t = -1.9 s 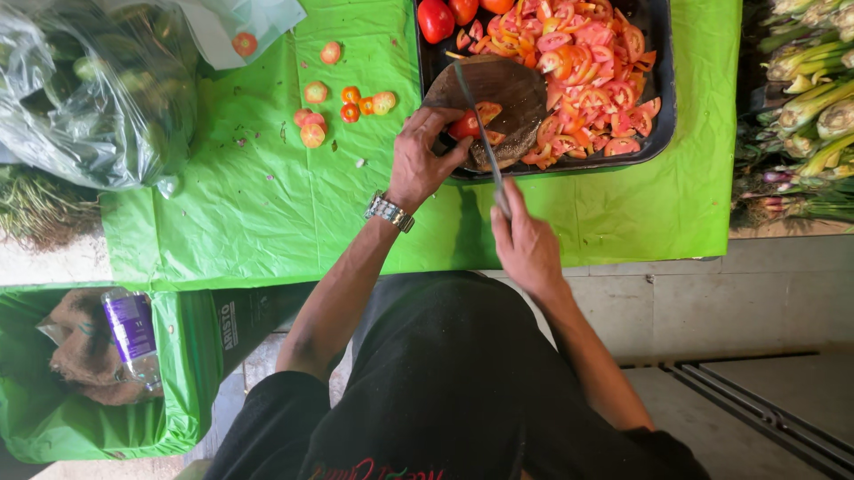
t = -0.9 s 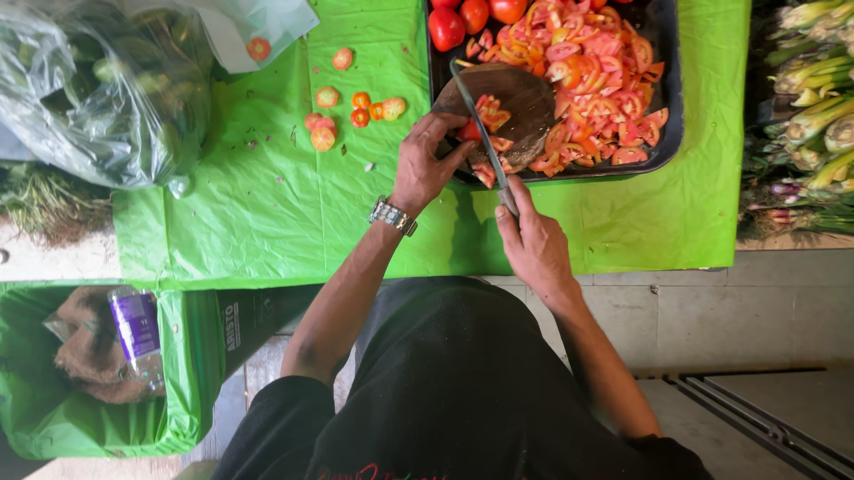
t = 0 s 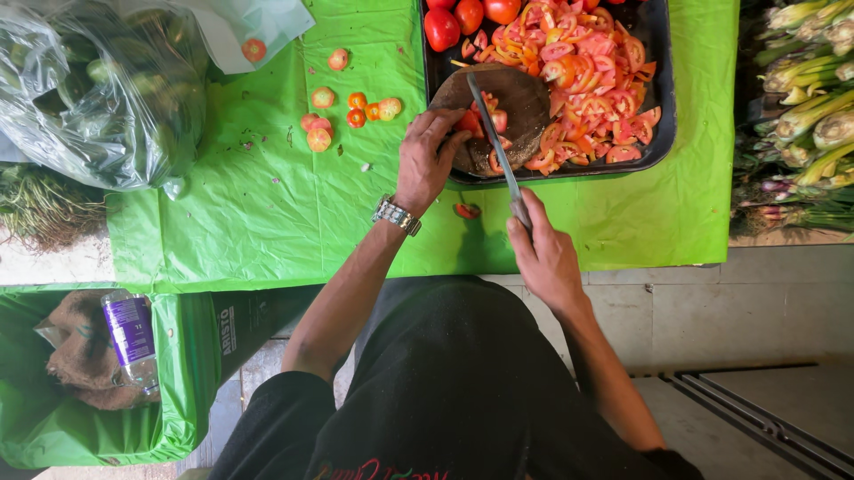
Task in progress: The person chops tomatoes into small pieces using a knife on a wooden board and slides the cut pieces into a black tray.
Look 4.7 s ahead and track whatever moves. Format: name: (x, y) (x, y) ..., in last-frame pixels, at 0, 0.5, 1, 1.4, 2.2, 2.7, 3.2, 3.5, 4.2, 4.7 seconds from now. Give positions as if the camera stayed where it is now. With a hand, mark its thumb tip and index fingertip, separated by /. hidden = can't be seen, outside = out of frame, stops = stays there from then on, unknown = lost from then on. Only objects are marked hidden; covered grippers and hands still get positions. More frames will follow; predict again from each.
kitchen knife: (499, 152) (480, 126) (495, 145) (488, 139) (493, 174) (486, 170) (516, 196) (525, 189) (550, 125) (551, 146)
tomato half: (470, 123) (463, 118) (468, 115) (469, 115) (474, 114) (473, 113) (496, 124) (493, 115) hidden hidden
left hand: (467, 135)/(461, 114) (464, 130)/(460, 110) (462, 124)/(461, 103) (466, 119)/(464, 109) (462, 119)/(465, 109) (464, 123)/(467, 108) (481, 133)/(482, 123) (481, 114)/(487, 98) (459, 225)/(454, 215) (505, 177)/(505, 164)
right hand: (511, 223)/(522, 191) (486, 191)/(500, 159) (503, 214)/(515, 184) (494, 204)/(507, 172) (498, 233)/(512, 203) (481, 229)/(489, 197) (516, 250)/(528, 218) (521, 251)/(536, 222) (554, 191)/(567, 161) (548, 214)/(558, 187)

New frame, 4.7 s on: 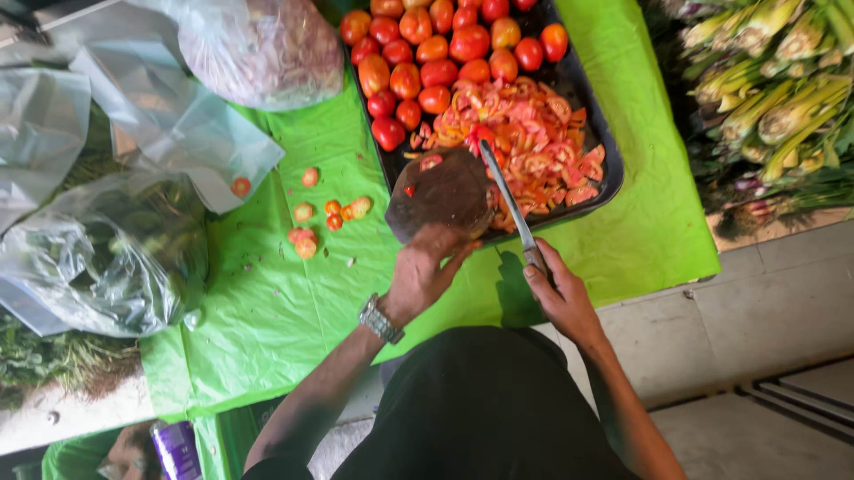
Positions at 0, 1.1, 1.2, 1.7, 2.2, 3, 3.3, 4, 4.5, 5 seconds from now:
kitchen knife: (512, 209) (503, 211) (507, 209) (520, 195) (477, 217) (458, 200) (466, 212) (488, 250) (484, 217) (504, 214)
whole red tomato: (468, 43) (450, 52) (454, 50) (422, 201) (439, 207) (437, 206) (443, 204) (418, 216) (392, 208) (458, 199)
left hand: (469, 251)/(465, 240) (467, 69)/(486, 19) (473, 66)/(492, 14) (432, 214)/(413, 178) (442, 225)/(425, 194) (443, 215)/(425, 190) (446, 213)/(428, 188) (443, 232)/(420, 198) (414, 218)/(377, 193) (439, 217)/(446, 175)
right hand: (527, 270)/(532, 242) (514, 271)/(522, 241) (517, 267)/(526, 235) (526, 261)/(536, 236) (493, 274)/(501, 243) (475, 253)/(483, 220) (485, 271)/(493, 239) (509, 311)/(512, 279) (488, 257)/(490, 235) (515, 276)/(526, 246)

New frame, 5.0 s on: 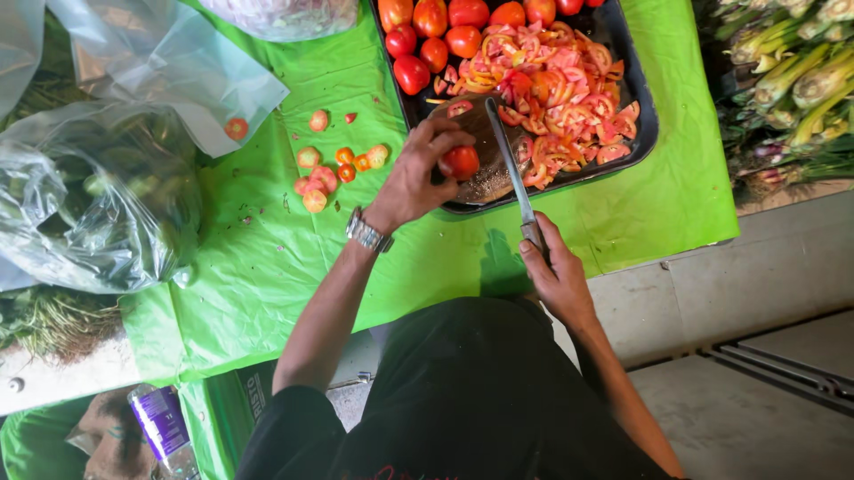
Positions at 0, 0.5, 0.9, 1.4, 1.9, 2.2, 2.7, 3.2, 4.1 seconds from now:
kitchen knife: (515, 180) (505, 171) (488, 154) (488, 170) (505, 228) (552, 246) (540, 218) (505, 199) (499, 147)
whole red tomato: (459, 161) (468, 154) (466, 155) (470, 148) (457, 158) (465, 166) (499, 154) (473, 167) (483, 163)
left hand: (450, 177)/(466, 131) (471, 171)/(452, 147) (467, 171)/(457, 142) (469, 174)/(461, 144) (466, 170)/(457, 136) (460, 185)/(466, 136) (488, 172)/(503, 124) (469, 190)/(466, 141) (483, 188)/(476, 142)
right hand: (522, 246)/(533, 215) (520, 239)/(533, 206) (505, 220)/(518, 187) (498, 216)/(509, 183) (532, 286)/(535, 250) (567, 293)/(564, 260) (541, 255)/(549, 220) (510, 246)/(521, 213) (510, 214)/(522, 180)

